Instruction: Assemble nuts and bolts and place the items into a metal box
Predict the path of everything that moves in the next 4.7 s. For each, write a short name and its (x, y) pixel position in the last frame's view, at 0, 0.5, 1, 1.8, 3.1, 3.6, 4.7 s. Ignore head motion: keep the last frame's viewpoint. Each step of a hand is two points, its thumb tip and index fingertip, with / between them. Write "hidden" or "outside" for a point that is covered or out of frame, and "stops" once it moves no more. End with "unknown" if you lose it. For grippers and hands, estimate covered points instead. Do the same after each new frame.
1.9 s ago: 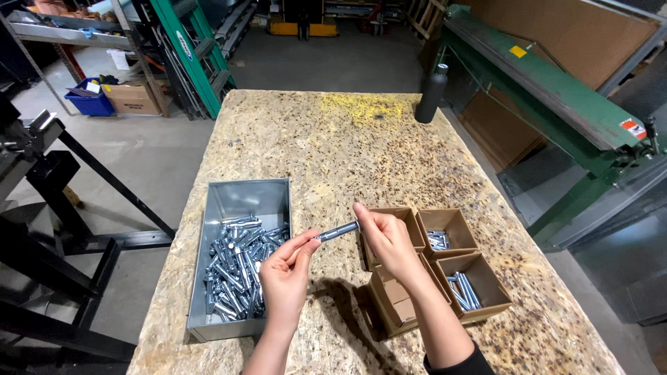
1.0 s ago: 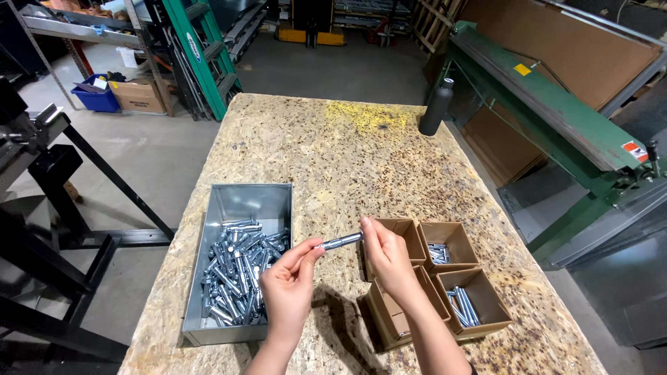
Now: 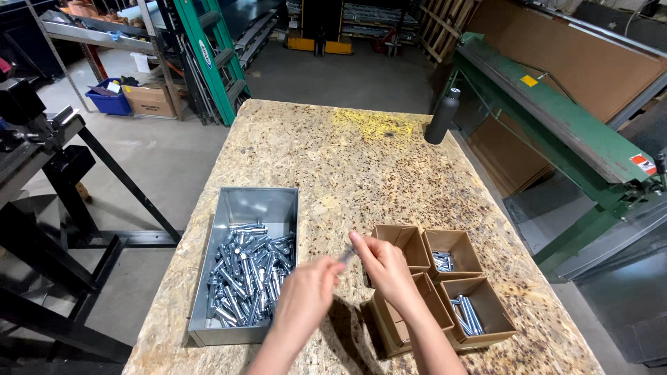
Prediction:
assembled steel bolt with sleeve and nut: (346, 256) (233, 246) hidden hidden hidden hidden hidden
steel bolt: hidden hidden hidden (458, 301) (367, 245) (339, 254) (353, 253)
left hand: (340, 270)/(343, 274) (244, 251)/(237, 268) (275, 241)/(264, 235) (337, 253)/(340, 244) (347, 254)/(363, 253) (338, 252)/(352, 251) (332, 253)/(347, 253)
right hand: (353, 238)/(355, 269) (419, 251)/(427, 279) (415, 258)/(421, 284) (454, 306)/(463, 305) (376, 259)/(378, 254) (362, 276)/(359, 260) (446, 253)/(434, 251)

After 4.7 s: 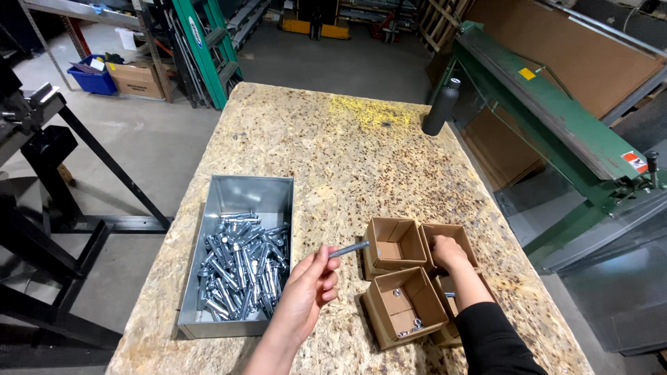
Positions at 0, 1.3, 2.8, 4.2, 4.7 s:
steel bolt: (348, 249) (353, 245) (341, 247) (346, 250) (337, 239)
steel sleeve: hidden (359, 242) (345, 245) (350, 248) (340, 237)
left hand: (327, 250)/(342, 250) (332, 250)/(357, 253) (318, 245)/(333, 244) (325, 253)/(346, 256) (314, 244)/(331, 242)
right hand: (440, 247)/(428, 245) (346, 255)/(348, 257) (383, 266)/(387, 256) (366, 258)/(369, 231) (396, 314)/(399, 306)

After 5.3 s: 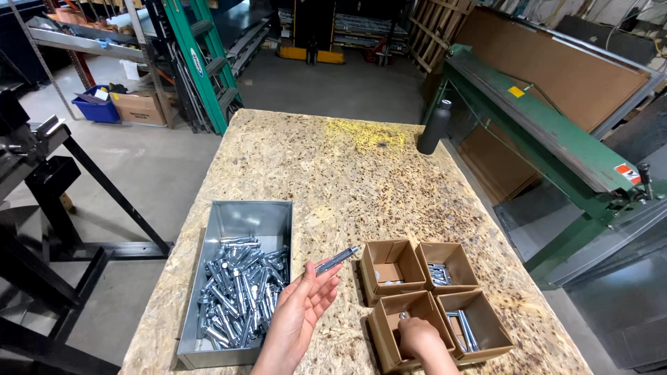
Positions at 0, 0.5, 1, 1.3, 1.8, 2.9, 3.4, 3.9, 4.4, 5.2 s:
steel bolt: (335, 260) (333, 260) (346, 270) (352, 272) (344, 269) (348, 268) (346, 266) (342, 265) (342, 264) (348, 274)
steel sleeve: (338, 259) (336, 258) (349, 269) (355, 271) (348, 268) (353, 267) (351, 265) (345, 263) (345, 263) (355, 272)
small hex nut: hidden hidden (404, 280) (395, 264) (372, 260) (371, 260) (369, 259) (364, 256) (364, 256) (373, 267)
left hand: (311, 265)/(328, 263) (310, 265)/(328, 259) (322, 270)/(338, 272) (328, 272)/(343, 271) (320, 269)/(334, 272) (326, 270)/(342, 265) (323, 270)/(336, 268) (320, 269)/(331, 263) (320, 268)/(334, 261) (336, 282)/(345, 264)
right hand: (410, 349)/(407, 336) (415, 335)/(406, 323) (400, 295)/(396, 273) (396, 272)/(397, 251) (372, 267)/(366, 253) (374, 251)/(376, 278) (381, 249)/(384, 285) (383, 252)/(372, 276) (382, 250)/(373, 272) (375, 255)/(379, 284)

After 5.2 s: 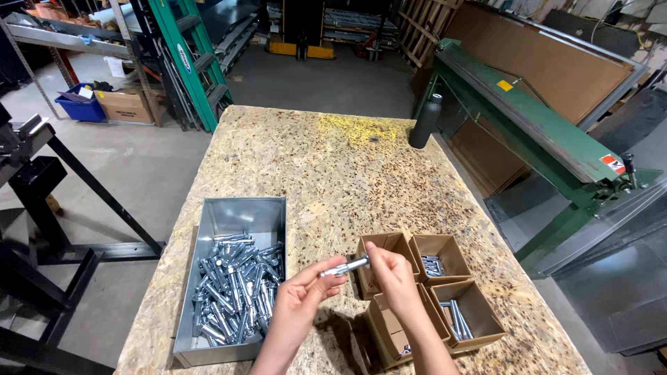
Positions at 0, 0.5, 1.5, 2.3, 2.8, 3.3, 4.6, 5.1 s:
steel bolt: (343, 268) (338, 266) (217, 264) hidden hidden hidden hidden hidden
steel bolt: hidden hidden hidden hidden hidden (454, 297) (338, 255) (334, 255)
left hand: (331, 276)/(339, 258) (324, 272)/(334, 258) (222, 263)/(212, 253) (299, 263)/(302, 250) (304, 263)/(309, 251) (308, 264)/(314, 253) stops
right hand: (369, 248)/(374, 277) (361, 252)/(362, 274) (371, 266)/(376, 286) (450, 321)/(453, 305) (446, 320)/(456, 306) (448, 316)/(452, 309) (424, 277)/(416, 256) (437, 263)/(431, 265)

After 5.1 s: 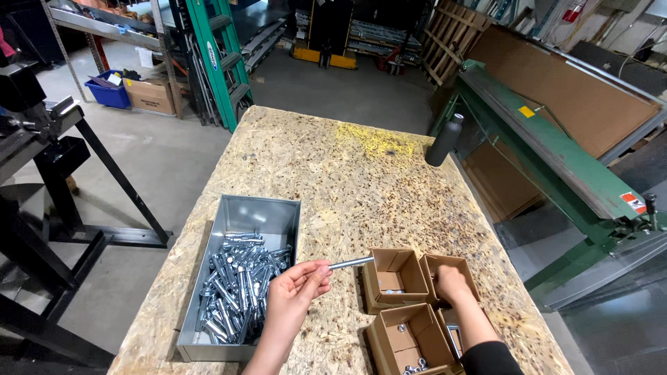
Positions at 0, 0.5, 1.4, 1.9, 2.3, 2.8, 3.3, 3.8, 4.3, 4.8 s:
steel bolt: (349, 264) (362, 266) (361, 272) (340, 249) (343, 252) (346, 255) (356, 259) (353, 260) (343, 254) (350, 255)
steel sleeve: hidden (434, 266) (373, 270) (343, 247) (346, 251) (349, 253) (359, 257) (357, 258) (346, 252) (353, 253)
flat steel washer: hidden hidden hidden hidden hidden hidden (382, 251) (375, 252) (360, 247) (368, 248)
left hand: (326, 273)/(329, 262) (339, 274)/(342, 264) (349, 282)/(348, 265) (318, 265)/(318, 254) (319, 268)/(319, 256) (321, 269)/(322, 257) (331, 276)/(330, 262) (332, 275)/(331, 262) (321, 271)/(322, 258) (326, 270)/(325, 257)
right hand: (445, 283)/(439, 284) (453, 264)/(448, 268) (377, 263)/(382, 257) (399, 257)/(398, 258) (385, 286)/(385, 282) (394, 287)/(394, 285) (381, 264)/(380, 247) (377, 262)/(376, 246) (404, 272)/(402, 260) (403, 354)/(402, 330)

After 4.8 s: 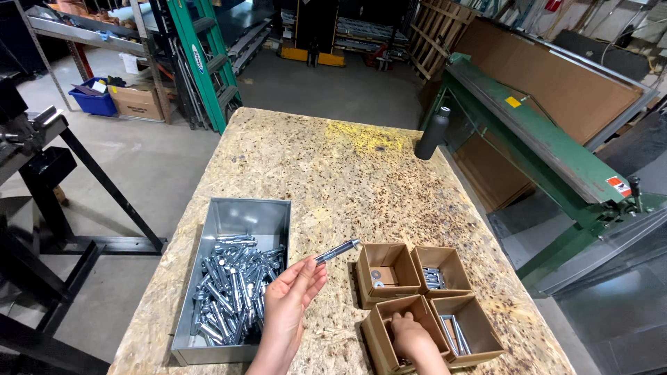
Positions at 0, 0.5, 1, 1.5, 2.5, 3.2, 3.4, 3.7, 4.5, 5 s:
right hand: (397, 346)/(395, 323) (395, 340)/(392, 338) (383, 307)/(383, 309) (363, 260)/(359, 240) (366, 236)/(371, 263) (359, 253)/(351, 240) (370, 236)/(370, 270) (362, 248)/(357, 253) (360, 254)/(354, 247) (361, 254)/(356, 249)

